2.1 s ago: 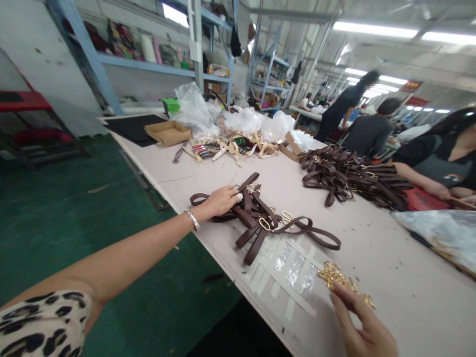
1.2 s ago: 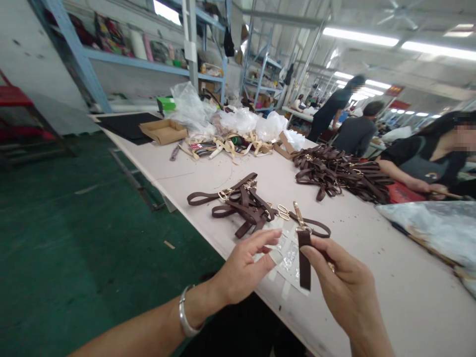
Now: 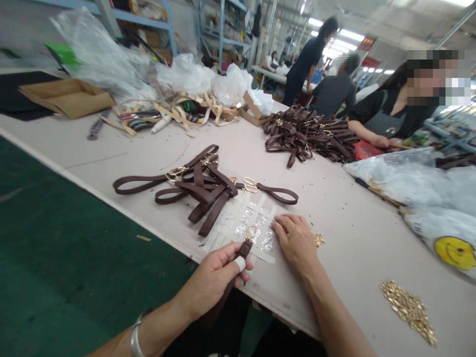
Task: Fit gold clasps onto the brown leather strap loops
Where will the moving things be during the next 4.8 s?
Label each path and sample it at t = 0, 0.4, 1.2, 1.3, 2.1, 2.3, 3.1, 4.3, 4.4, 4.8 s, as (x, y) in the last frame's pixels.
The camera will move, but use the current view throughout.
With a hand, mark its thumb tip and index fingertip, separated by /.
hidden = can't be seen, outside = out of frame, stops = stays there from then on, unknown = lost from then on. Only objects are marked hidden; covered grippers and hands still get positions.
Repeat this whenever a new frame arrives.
brown leather strap loop with gold clasp: (232, 275) (234, 278) (253, 261) (258, 261) (278, 286) (282, 295) (292, 294) (281, 311) stops
left hand: (247, 263)/(254, 259) (248, 262)/(254, 254) (260, 267)/(265, 254) (264, 271)/(271, 258) (287, 300)/(299, 291) (283, 306)/(306, 299) (297, 310)/(305, 287) (303, 325)/(300, 312) (302, 324)/(298, 311) (302, 325)/(297, 316)
right hand: (277, 222)/(275, 219) (295, 251)/(288, 247) (292, 245)/(293, 240) (283, 262)/(284, 255) (289, 297)/(287, 295) (295, 307)/(295, 306) (398, 285)/(387, 271) (400, 351)/(388, 338) (403, 352)/(395, 339) (403, 356)/(393, 335)

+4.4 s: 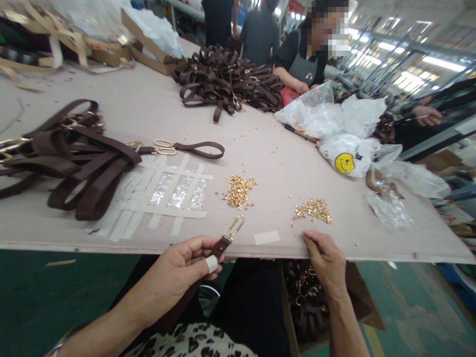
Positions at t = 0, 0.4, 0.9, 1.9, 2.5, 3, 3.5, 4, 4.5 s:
brown leather strap loop with gold clasp: (212, 257) (216, 256) (224, 247) (226, 247) (229, 251) hidden hidden hidden hidden
brown leather strap loop with gold clasp: (198, 149) (198, 149) (198, 149) (198, 149) (198, 149) (198, 149) (202, 163) (175, 185) (179, 256)
left hand: (224, 257)/(226, 249) (226, 257)/(227, 254) (229, 253)/(233, 248) (219, 255)/(237, 248) (219, 261)/(237, 255) (193, 172)/(201, 159) (192, 154)/(194, 158) (178, 172)/(186, 164) (200, 222)/(211, 212)
right hand: (310, 239)/(306, 234) (310, 241)/(305, 232) (297, 239)/(296, 231) (240, 252)/(243, 245) (240, 251)/(253, 242) unknown

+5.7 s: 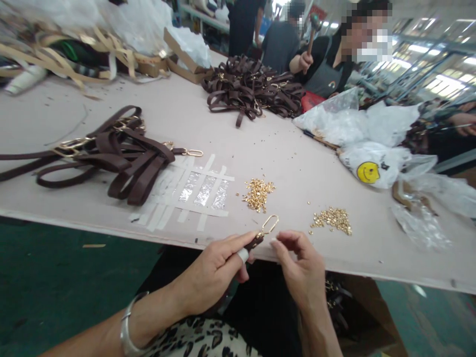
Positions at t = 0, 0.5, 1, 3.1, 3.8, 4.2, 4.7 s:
brown leather strap loop with gold clasp: (108, 159) (108, 159) (108, 159) (98, 168) (73, 206) (215, 232) (227, 244)
left hand: (244, 252)/(261, 235) (249, 253)/(260, 232) (249, 260)/(253, 244) (88, 154)/(88, 160) (91, 170)/(91, 153) (221, 237)/(231, 225) (225, 249)/(245, 237)
right hand: (277, 242)/(279, 238) (314, 236)/(310, 230) (311, 235)/(312, 231) unknown

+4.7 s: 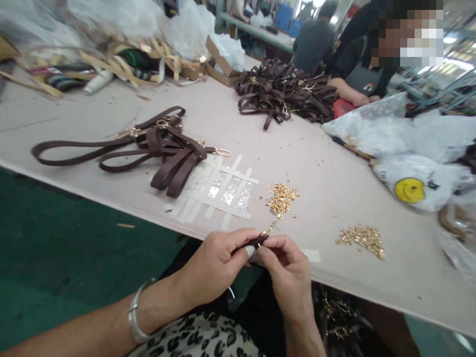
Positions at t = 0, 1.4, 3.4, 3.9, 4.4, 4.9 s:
brown leather strap loop with gold clasp: (74, 151) (74, 151) (74, 151) (112, 139) (44, 147) (213, 244)
left hand: (250, 251)/(271, 242) (266, 247)/(267, 240) (113, 126)/(119, 113) (116, 149)/(116, 143) (85, 123)/(84, 113) (235, 208)/(246, 212)
right hand: (263, 249)/(265, 249) (338, 217)/(337, 215) unknown

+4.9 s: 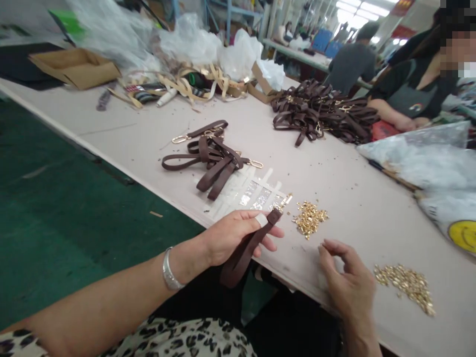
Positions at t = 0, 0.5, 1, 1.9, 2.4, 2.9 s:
brown leather strap loop with gold clasp: (247, 250) (274, 259) (289, 255) (289, 267) (290, 264) (289, 259)
left hand: (269, 219)/(277, 225) (293, 244)/(303, 247) (285, 257)/(304, 252) (299, 275)/(293, 270) (294, 274)/(297, 267) (293, 268)/(299, 266)
right hand: (321, 250)/(323, 244) (303, 255)/(306, 248) (300, 260)/(303, 254) (374, 281)/(370, 269) (373, 277)/(369, 266) (307, 275)/(311, 267)

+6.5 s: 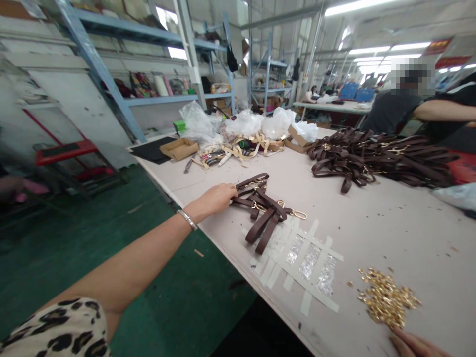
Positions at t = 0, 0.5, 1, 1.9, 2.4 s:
brown leather strap loop with gold clasp: (239, 199) (246, 187) (286, 273) outside outside
left hand: (227, 201)/(236, 203) (248, 186)/(256, 185) (296, 251)/(314, 260) outside/(378, 348) outside

